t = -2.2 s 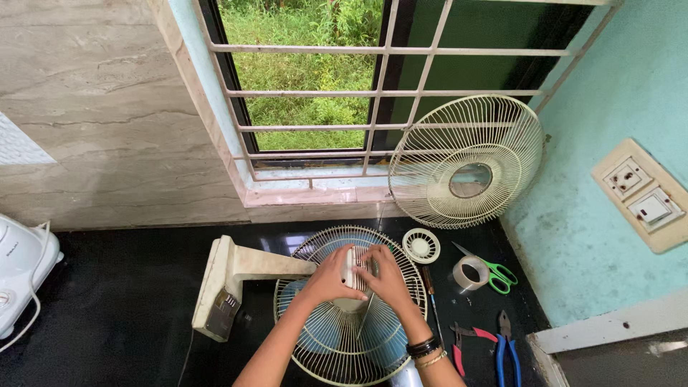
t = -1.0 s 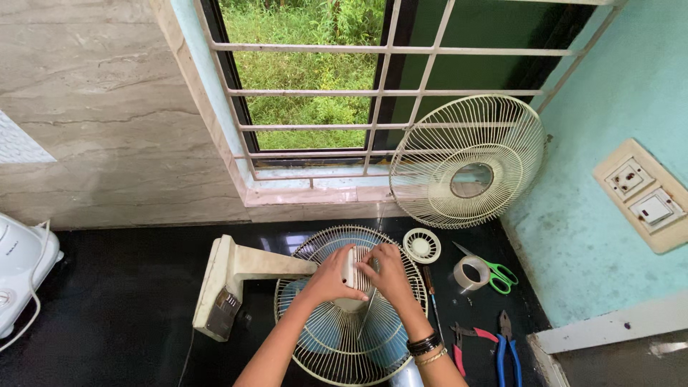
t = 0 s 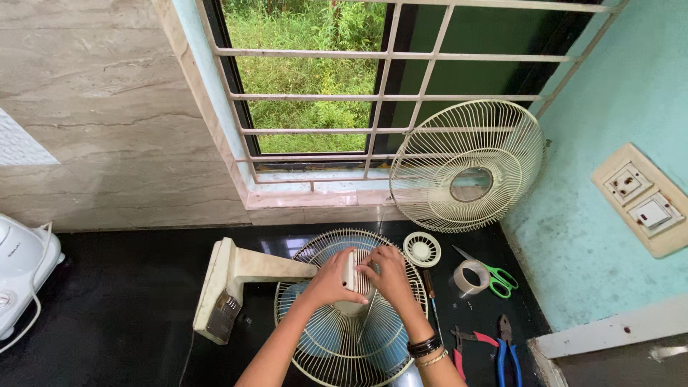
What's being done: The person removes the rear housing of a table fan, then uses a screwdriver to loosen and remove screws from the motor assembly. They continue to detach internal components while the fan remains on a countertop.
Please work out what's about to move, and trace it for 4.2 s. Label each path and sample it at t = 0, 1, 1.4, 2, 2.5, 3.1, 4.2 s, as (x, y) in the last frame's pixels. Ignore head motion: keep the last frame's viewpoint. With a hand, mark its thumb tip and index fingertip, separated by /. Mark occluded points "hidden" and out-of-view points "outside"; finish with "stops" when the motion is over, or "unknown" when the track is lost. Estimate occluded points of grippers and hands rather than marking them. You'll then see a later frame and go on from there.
white vented fan motor housing: (353, 281) (353, 281) (352, 281) (353, 281) (354, 281) (355, 280) (476, 279)
left hand: (365, 305)/(352, 247) (365, 304)/(352, 246) (364, 305)/(352, 247) (365, 305)/(353, 246) (365, 305)/(352, 247) (357, 300)/(349, 247) (489, 305)/(478, 246)
right hand: (358, 270)/(365, 265) (361, 268)/(359, 263) (360, 270)/(361, 265) (363, 272)/(359, 259) (365, 265)/(366, 262) (378, 269)/(374, 265) (482, 317)/(479, 311)

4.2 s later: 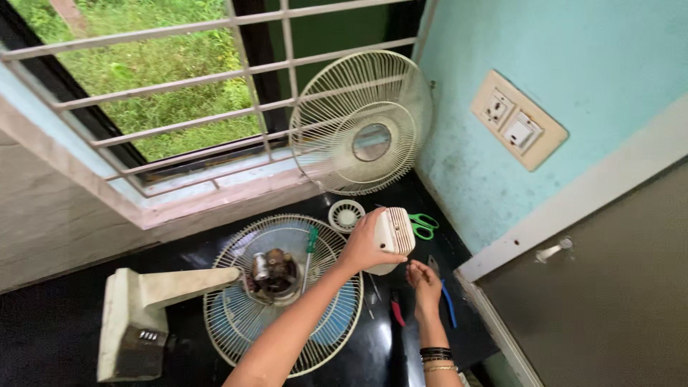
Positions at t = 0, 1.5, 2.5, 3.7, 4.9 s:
brown-handled screwdriver: (372, 281) (372, 281) (372, 281) (363, 271) (258, 240)
left hand: (403, 260)/(384, 206) (401, 247)/(374, 209) (379, 259)/(357, 231) (339, 311)/(342, 284) (285, 271)/(284, 268)
right hand: (413, 267)/(411, 262) (405, 255)/(405, 252) (381, 272)/(382, 270) (369, 281)/(374, 273) (294, 233)/(295, 209)

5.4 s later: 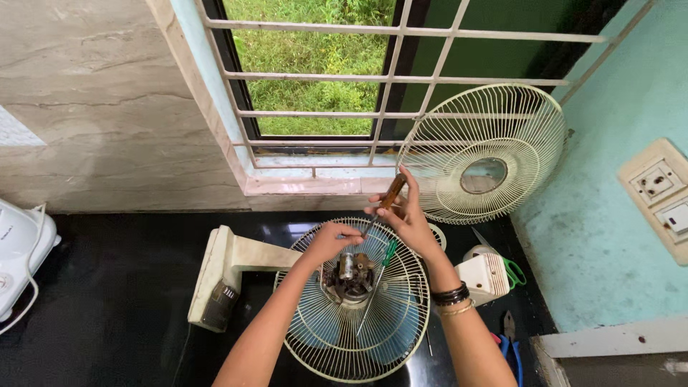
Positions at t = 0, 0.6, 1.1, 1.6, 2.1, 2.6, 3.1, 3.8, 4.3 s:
brown-handled screwdriver: (381, 211) (374, 212) (373, 215) (375, 215) (373, 217) stops
right hand: (382, 210)/(402, 167) (377, 213)/(380, 173) (372, 215)/(390, 173) (374, 213)/(384, 183) (373, 206)/(380, 188) (373, 208)/(379, 191) (373, 214)/(368, 196) stops

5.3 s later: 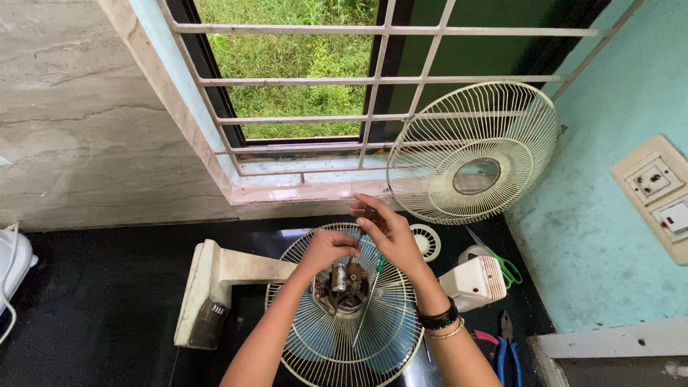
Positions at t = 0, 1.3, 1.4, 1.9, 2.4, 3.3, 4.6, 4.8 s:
brown-handled screwdriver: (363, 229) (383, 237) (384, 239) (377, 249) (377, 251) stops
left hand: (357, 251)/(359, 246) (369, 263)/(376, 257) (370, 268)/(376, 261) (367, 269)/(374, 267) (367, 270)/(374, 267) (367, 273)/(371, 270) stops
right hand: (360, 222)/(356, 195) (387, 227)/(385, 198) (387, 233)/(383, 204) (380, 245)/(373, 219) (378, 247)/(371, 222) (378, 250)/(374, 229) stops

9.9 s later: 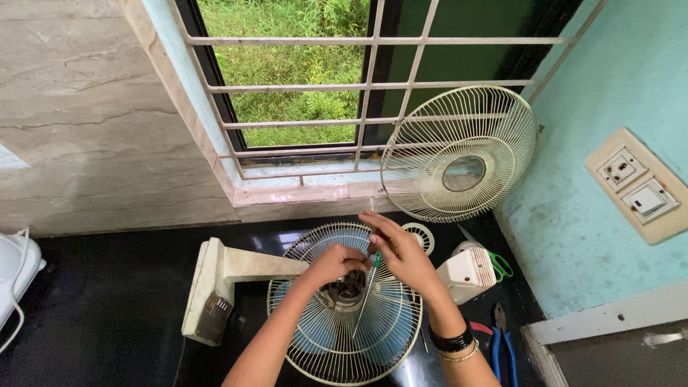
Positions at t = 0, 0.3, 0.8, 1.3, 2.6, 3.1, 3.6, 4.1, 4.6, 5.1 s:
brown-handled screwdriver: (373, 247) (374, 247) (372, 247) (374, 246) (367, 245) (369, 260) (418, 245) (407, 248) (384, 244) (378, 243)
left hand: (366, 268)/(370, 265) (364, 274)/(365, 267) (365, 270)/(369, 264) (366, 271)/(367, 264) (363, 272)/(365, 267) (356, 265)/(366, 257) (357, 280)/(358, 277) (362, 265)/(363, 265) (369, 269)/(371, 262) (366, 266)/(370, 261)
right hand: (372, 238)/(361, 215) (364, 241)/(361, 215) (365, 242)/(362, 218) (364, 241)/(360, 218) (360, 244)/(358, 218) (372, 246)/(359, 226) (435, 222)/(433, 203) (422, 227)/(420, 206) (393, 224)/(390, 205) (377, 228)/(376, 208)

